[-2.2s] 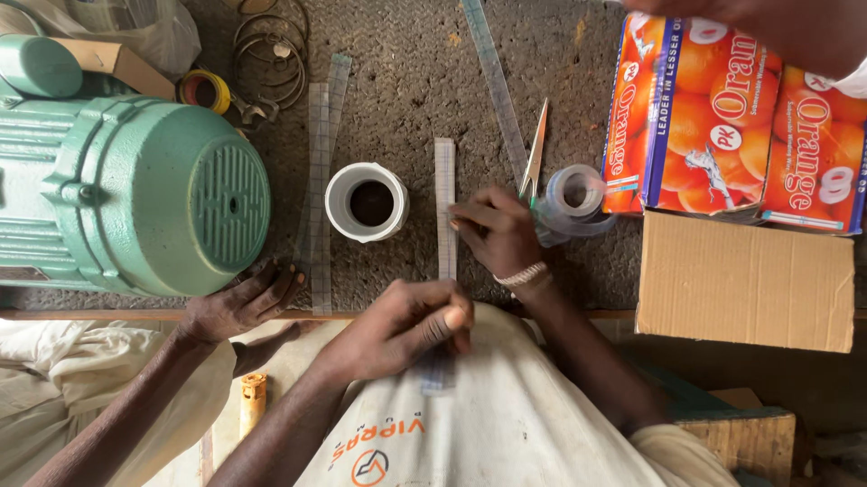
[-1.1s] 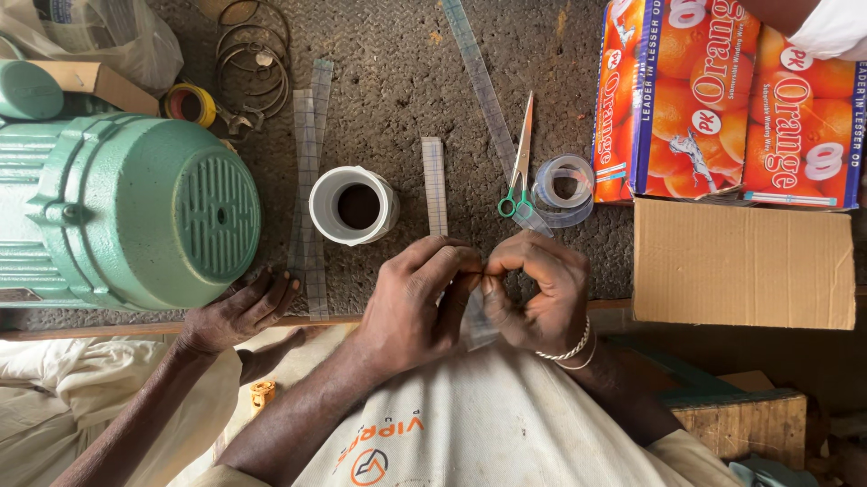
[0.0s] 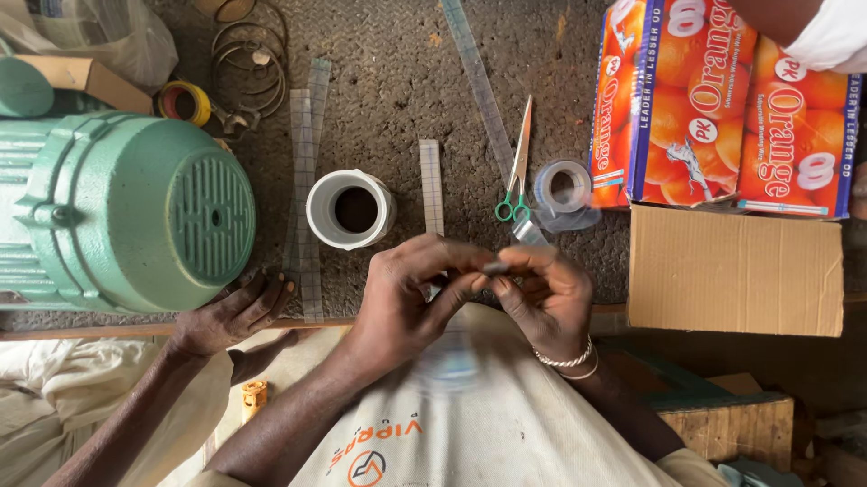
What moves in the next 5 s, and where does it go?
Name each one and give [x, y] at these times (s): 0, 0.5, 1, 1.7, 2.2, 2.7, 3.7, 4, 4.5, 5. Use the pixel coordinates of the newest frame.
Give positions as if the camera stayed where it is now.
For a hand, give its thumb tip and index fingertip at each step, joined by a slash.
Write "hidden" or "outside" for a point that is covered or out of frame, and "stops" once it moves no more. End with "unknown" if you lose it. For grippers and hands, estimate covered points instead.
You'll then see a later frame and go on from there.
bunch of clear blue-lined plastic strips: [454, 349] [468, 340] [467, 301] [431, 332] [413, 338] [469, 312] [450, 319] [430, 361] [439, 353] [447, 335]
left hand: [478, 284]/[484, 263] [468, 284]/[477, 264] [463, 275]/[468, 257] [426, 277]/[434, 262] [458, 293]/[444, 256] [470, 278]/[473, 260] [433, 278]/[438, 267] [452, 323]/[453, 332] [480, 278]/[483, 261] [466, 277]/[469, 260]
right hand: [500, 282]/[507, 255] [481, 278]/[495, 265] [479, 271]/[488, 261] [483, 220]/[488, 222] [471, 257]/[492, 214] [486, 280]/[496, 260] [502, 248]/[508, 254] [431, 216]/[429, 197] [498, 281]/[506, 258] [477, 270]/[487, 261]

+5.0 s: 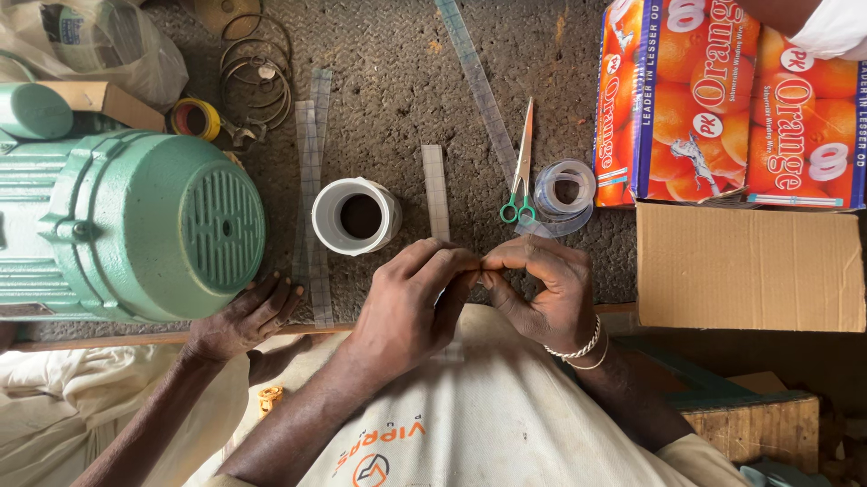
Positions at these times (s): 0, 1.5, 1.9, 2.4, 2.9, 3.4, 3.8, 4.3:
bunch of clear blue-lined plastic strips: [454, 338] [490, 351] [477, 346] [470, 326] [436, 349] [425, 369] [433, 358] [480, 333]
left hand: [471, 280]/[473, 262] [479, 284]/[477, 264] [475, 294]/[477, 273] [452, 284]/[456, 275] [455, 298]/[460, 324] [476, 330]/[466, 303] [473, 283]/[465, 242] [476, 274]/[471, 258]
right hand: [482, 273]/[491, 263] [492, 285]/[497, 274] [486, 283]/[495, 270] [515, 233]/[521, 235] [467, 264]/[474, 238] [438, 225]/[439, 200] [496, 275]/[513, 226] [486, 274]/[492, 259]

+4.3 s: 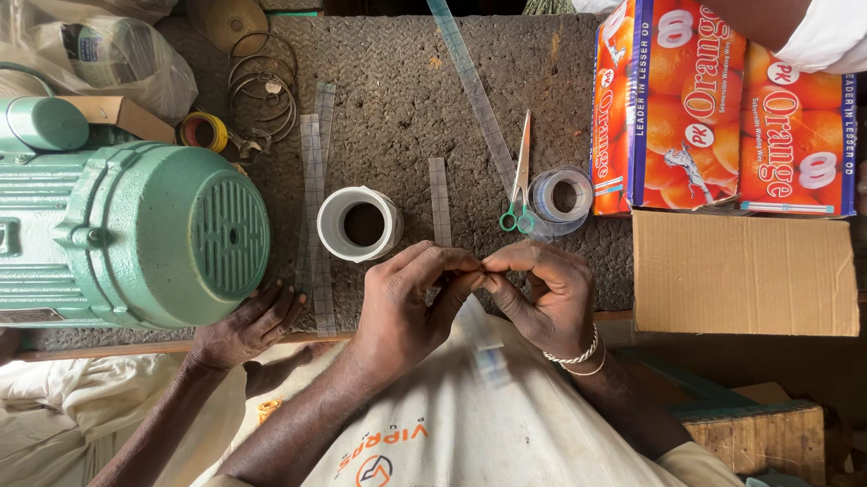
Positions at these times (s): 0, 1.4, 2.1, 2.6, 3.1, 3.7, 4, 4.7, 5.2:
stack of translucent grid-printed strips: [440, 215] [443, 223] [441, 219] [440, 216] [441, 224] [443, 223] [445, 223] [472, 329] [458, 359]
bunch of clear blue-lined plastic strips: [481, 338] [442, 370] [442, 352] hidden hidden [473, 357] [471, 353] hidden hidden
left hand: [477, 279]/[471, 264] [459, 306]/[465, 319] [471, 296]/[445, 263] [471, 299]/[465, 272] [446, 289]/[441, 260] [469, 318]/[478, 309] [471, 316]/[475, 303] [470, 304]/[452, 288] [464, 304]/[462, 284]
right hand: [486, 280]/[493, 266] [443, 257]/[450, 221] [470, 270]/[484, 214] [450, 206]/[464, 175] [436, 216]/[456, 210] [436, 197]/[452, 156] [424, 196]/[453, 181] [465, 234]/[471, 229] [479, 299]/[488, 289]

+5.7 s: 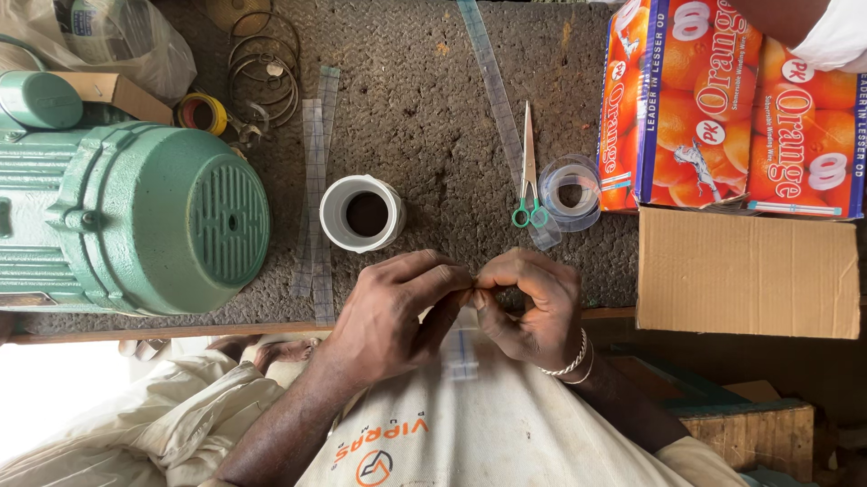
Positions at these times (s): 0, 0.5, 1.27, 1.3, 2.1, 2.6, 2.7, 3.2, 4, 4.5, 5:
stack of translucent grid-printed strips: [459, 341] [444, 276] [448, 269] [449, 269] [445, 232] [474, 243] [484, 257] [481, 250] [486, 271] [487, 248] [459, 219]
left hand: [454, 298]/[464, 279] [475, 284]/[475, 265] [454, 262]/[453, 252] [456, 260]/[455, 249] [431, 297]/[408, 257] [449, 280]/[430, 255] [456, 303]/[451, 330] [478, 193]/[510, 190] [485, 296]/[509, 313] [490, 271]/[511, 288] [466, 185]/[417, 132]
right hand: [475, 290]/[486, 283] [507, 268]/[514, 266] [505, 245]/[482, 227] [502, 243]/[469, 219] [444, 241]/[434, 206] [472, 231]/[456, 224] [493, 237]/[479, 229] [479, 360]/[461, 355] [512, 355]/[510, 352] [526, 302]/[523, 297] [487, 250]/[492, 219]

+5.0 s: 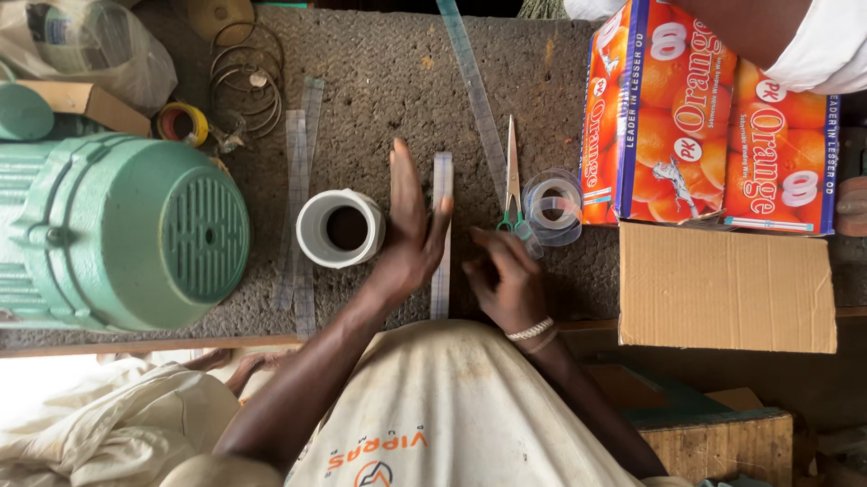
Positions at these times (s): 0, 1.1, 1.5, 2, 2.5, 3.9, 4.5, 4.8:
clear plastic strip: hidden [466, 295] [469, 297] [470, 298] [470, 297] [440, 329] [469, 308] [462, 307]
left hand: [450, 198]/[401, 145] [467, 274]/[468, 266] [464, 273]/[472, 270] [466, 281]/[466, 271] [458, 276]/[463, 266] [467, 280]/[472, 276] [465, 294]/[464, 284] [451, 294]/[461, 289]
right hand: [471, 261]/[477, 231] [485, 275]/[490, 268] [487, 276]/[489, 269] [483, 280]/[480, 270] [495, 282]/[495, 277] [485, 282]/[491, 276] [483, 289]/[484, 283] [491, 252]/[491, 248]

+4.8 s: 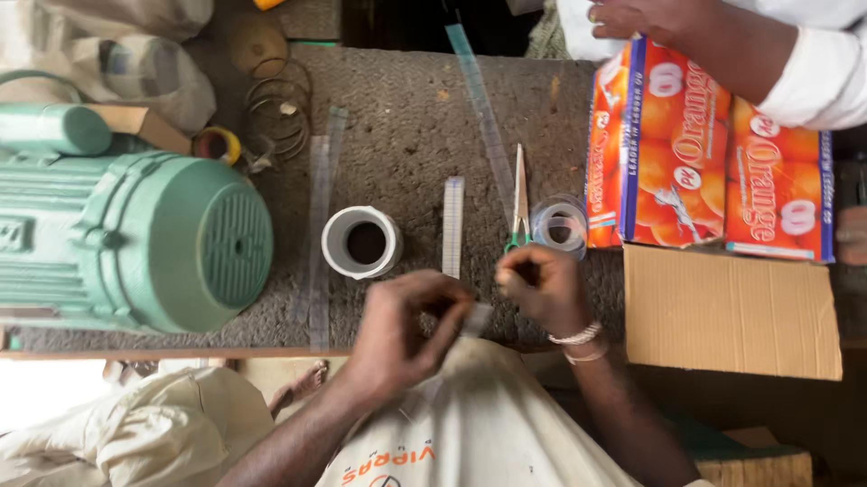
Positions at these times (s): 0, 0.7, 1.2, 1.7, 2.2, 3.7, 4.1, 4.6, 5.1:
clear plastic strip: [471, 322] [474, 328] [480, 325] [478, 326] [470, 316] [479, 319] [482, 315] [466, 319] [445, 360]
left hand: [461, 309]/[471, 305] [484, 299]/[482, 287] [475, 300]/[482, 293] [477, 296]/[479, 294] [464, 296]/[471, 292] [480, 295]/[485, 293] [474, 302]/[475, 290] [456, 301]/[464, 300] [455, 331]/[461, 341]
right hand: [499, 272]/[500, 268] [495, 306]/[508, 272] [496, 299]/[500, 289] [494, 299]/[497, 288] [501, 282]/[503, 280] [497, 294]/[503, 286] [491, 300]/[494, 290] [499, 285]/[497, 284] [464, 279]/[470, 260]

